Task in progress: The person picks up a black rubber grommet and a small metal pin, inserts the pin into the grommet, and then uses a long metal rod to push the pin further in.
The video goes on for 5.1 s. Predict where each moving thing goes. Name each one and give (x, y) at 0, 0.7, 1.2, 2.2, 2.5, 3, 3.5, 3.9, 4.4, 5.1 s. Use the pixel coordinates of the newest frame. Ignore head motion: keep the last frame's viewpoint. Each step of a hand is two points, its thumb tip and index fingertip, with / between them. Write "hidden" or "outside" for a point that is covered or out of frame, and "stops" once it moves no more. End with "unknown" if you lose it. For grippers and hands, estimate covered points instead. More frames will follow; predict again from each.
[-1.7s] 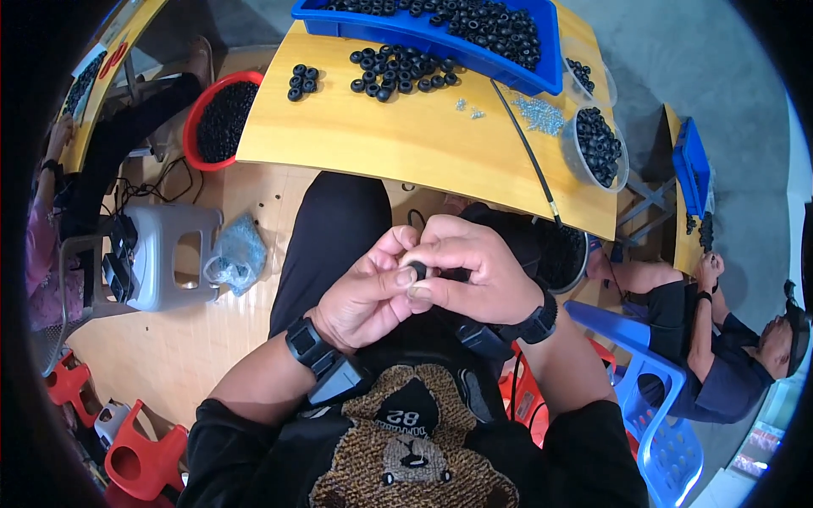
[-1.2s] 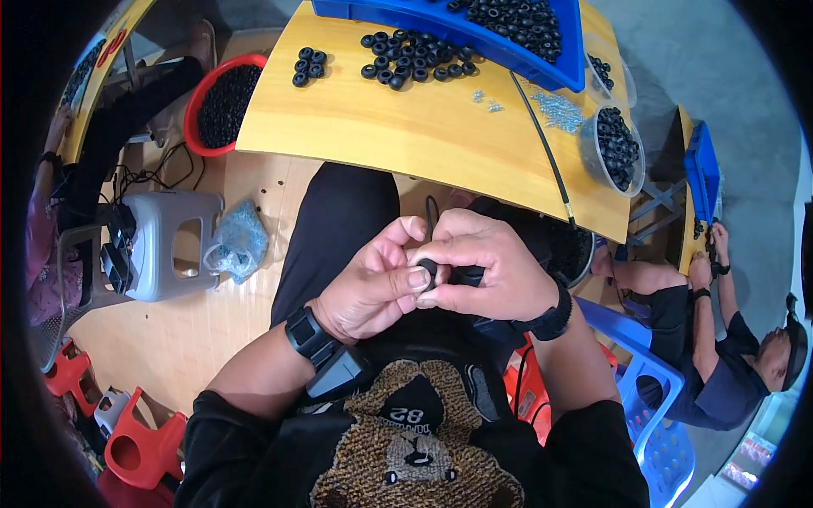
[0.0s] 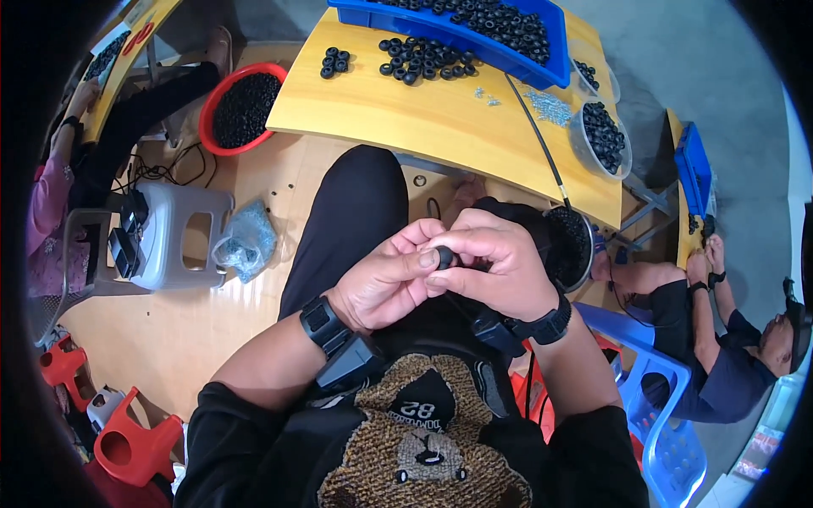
black rubber grommet: (443, 258) (431, 279) (428, 257) hidden hidden hidden hidden hidden hidden hidden
left hand: (430, 255)/(445, 236) (415, 274)/(437, 239) (409, 252)/(429, 230) (416, 225)/(424, 221) (414, 226)/(418, 221) (416, 222)/(417, 218) (425, 201)/(429, 197) (424, 197)/(427, 195) (423, 194)/(426, 191) unknown
right hand: (436, 284)/(430, 255) (423, 305)/(418, 267) (417, 280)/(414, 245) (541, 180)/(542, 194) (618, 131)/(609, 145) (599, 143)/(603, 138) (584, 131)/(587, 123) (592, 134)/(593, 132) (591, 133)/(593, 125) (495, 179)/(495, 170)

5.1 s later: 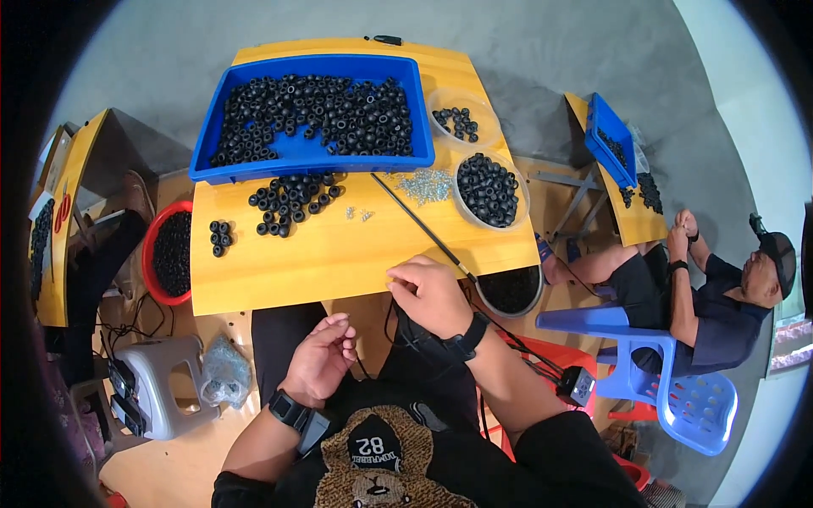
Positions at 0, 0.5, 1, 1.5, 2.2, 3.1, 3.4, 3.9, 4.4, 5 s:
long metal rod: (424, 227) (424, 227) (424, 227) (424, 227) (424, 227) (424, 227) (424, 227) (426, 221) (412, 250) (409, 248)
right hand: (393, 286)/(391, 276) (387, 248)/(388, 246) (378, 215)/(375, 213) (389, 227)/(392, 209) (364, 265)/(379, 214) (359, 272)/(377, 221) (397, 250)/(414, 214) (436, 239)/(440, 241) (428, 286)/(430, 267) (424, 280)/(422, 263)

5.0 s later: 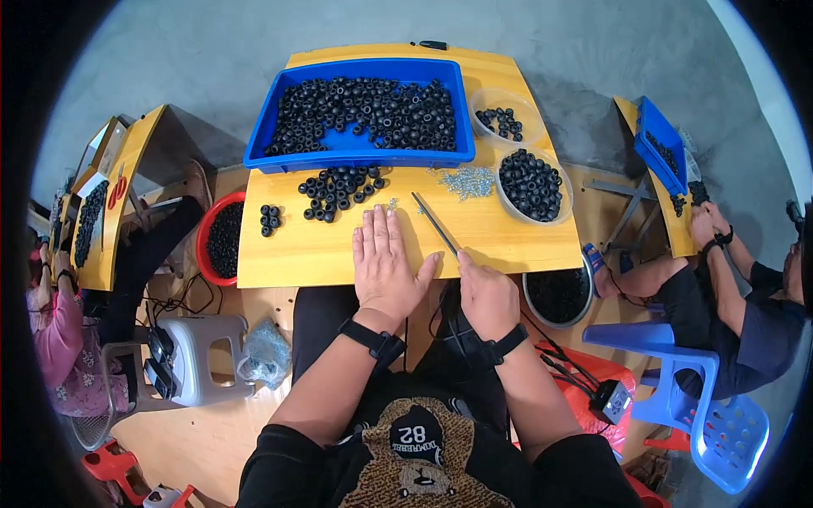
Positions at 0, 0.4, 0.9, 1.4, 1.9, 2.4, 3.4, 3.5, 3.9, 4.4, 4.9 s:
long metal rod: (448, 243) (444, 238) (438, 235) (443, 236) (425, 236) (431, 238) (448, 234) (447, 234) (457, 231) (440, 221) (445, 222)
left hand: (430, 257)/(386, 214) (426, 261)/(384, 214) (409, 260)/(385, 213) (404, 233)/(395, 208) (388, 232)/(380, 213) (390, 230)/(384, 214) (391, 229)/(386, 223) (391, 229)/(386, 223) (389, 230)/(385, 223) (401, 231)/(398, 223) (420, 217)/(419, 207)
right hand: (462, 275)/(461, 259) (461, 269)/(458, 254) (462, 269)/(462, 253) (465, 268)/(463, 252) (449, 273)/(445, 252) (454, 272)/(452, 253) (466, 269)/(465, 252) (466, 268)/(465, 251) (477, 267)/(476, 249) (454, 239)/(455, 228) (467, 215)/(465, 211)

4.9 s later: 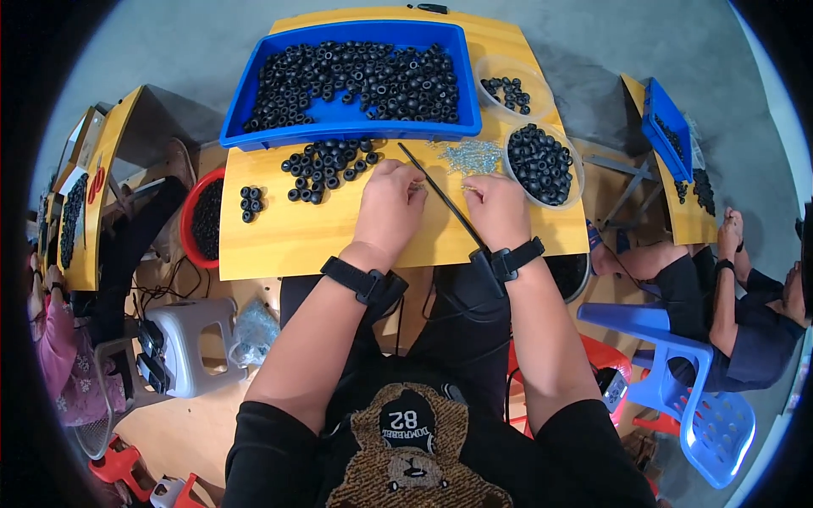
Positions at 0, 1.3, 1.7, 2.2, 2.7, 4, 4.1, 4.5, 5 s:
black rubber grommet: (315, 198) (316, 195) (306, 213) (312, 215) (350, 300) hidden hidden hidden (318, 264)
small metal pin: (464, 188) hidden hidden (420, 259) (367, 305) hidden hidden hidden (321, 263)
left hand: (416, 195)/(415, 183) (313, 220)/(307, 204) (300, 234)/(293, 218) (318, 222)/(311, 213) (331, 305)/(355, 284) (341, 298)/(358, 289) (337, 300)/(354, 291) (331, 307)/(347, 294) (303, 265)/(316, 249)
right hand: (468, 192)/(465, 187) (472, 199)/(470, 196) (483, 209)/(483, 206) (425, 267)/(424, 259) (382, 312)/(376, 301) (350, 342)/(344, 308) (343, 351)/(341, 307) (339, 371)/(337, 309) (325, 286)/(321, 240)

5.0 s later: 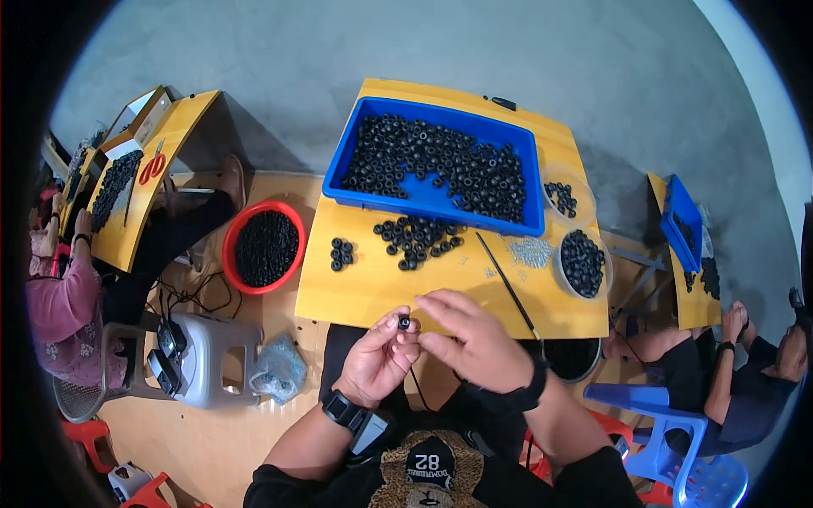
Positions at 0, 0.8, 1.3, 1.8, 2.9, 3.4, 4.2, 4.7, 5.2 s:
black rubber grommet: (404, 323) (377, 296) (383, 295) stops
small metal pin: (405, 323) (377, 301) (382, 300) stops
handful of small black plastic inserts: hidden hidden (456, 190) (455, 178) hidden hidden (441, 175) (446, 179) (451, 183)
left hand: (389, 321)/(402, 310) (364, 298)/(378, 289) (369, 295)/(384, 288) stops
right hand: (424, 343)/(424, 305) (447, 185)/(438, 167) (460, 195)/(457, 191) (468, 186)/(462, 182) (456, 202)/(454, 189) (456, 201)/(450, 193) (448, 181)/(444, 175) (455, 207)/(454, 201) (456, 211)/(453, 203)

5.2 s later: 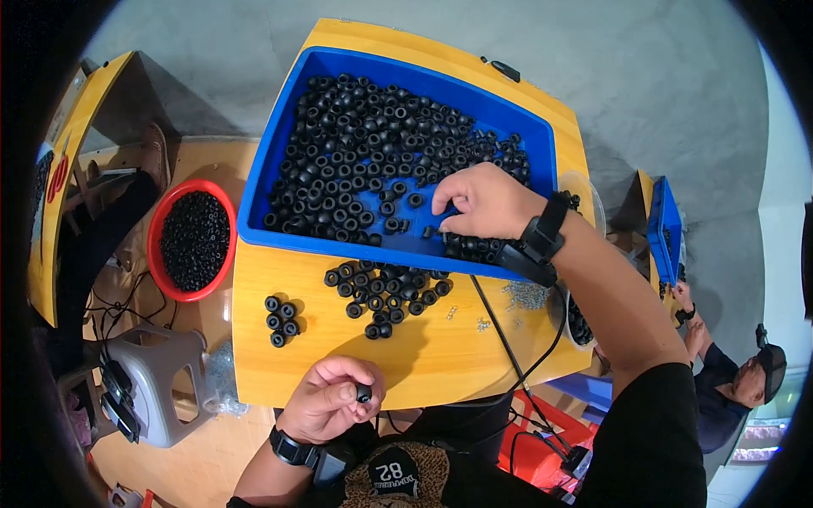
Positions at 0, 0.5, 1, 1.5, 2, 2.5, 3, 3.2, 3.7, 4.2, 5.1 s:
handful of small black plastic inserts: (446, 192) (453, 199) (449, 198) (445, 197) (459, 186) (475, 172) (495, 157) hidden hidden hidden (533, 208)
right hand: (447, 232)/(442, 216) (444, 228)/(443, 219) (441, 237)/(430, 226) (438, 234)/(427, 223) (410, 223)/(401, 211) (415, 238)/(410, 226) (477, 144)/(475, 156) (444, 198)/(444, 213) (411, 174)/(417, 175) (415, 194)/(422, 182) (522, 163)/(513, 209)

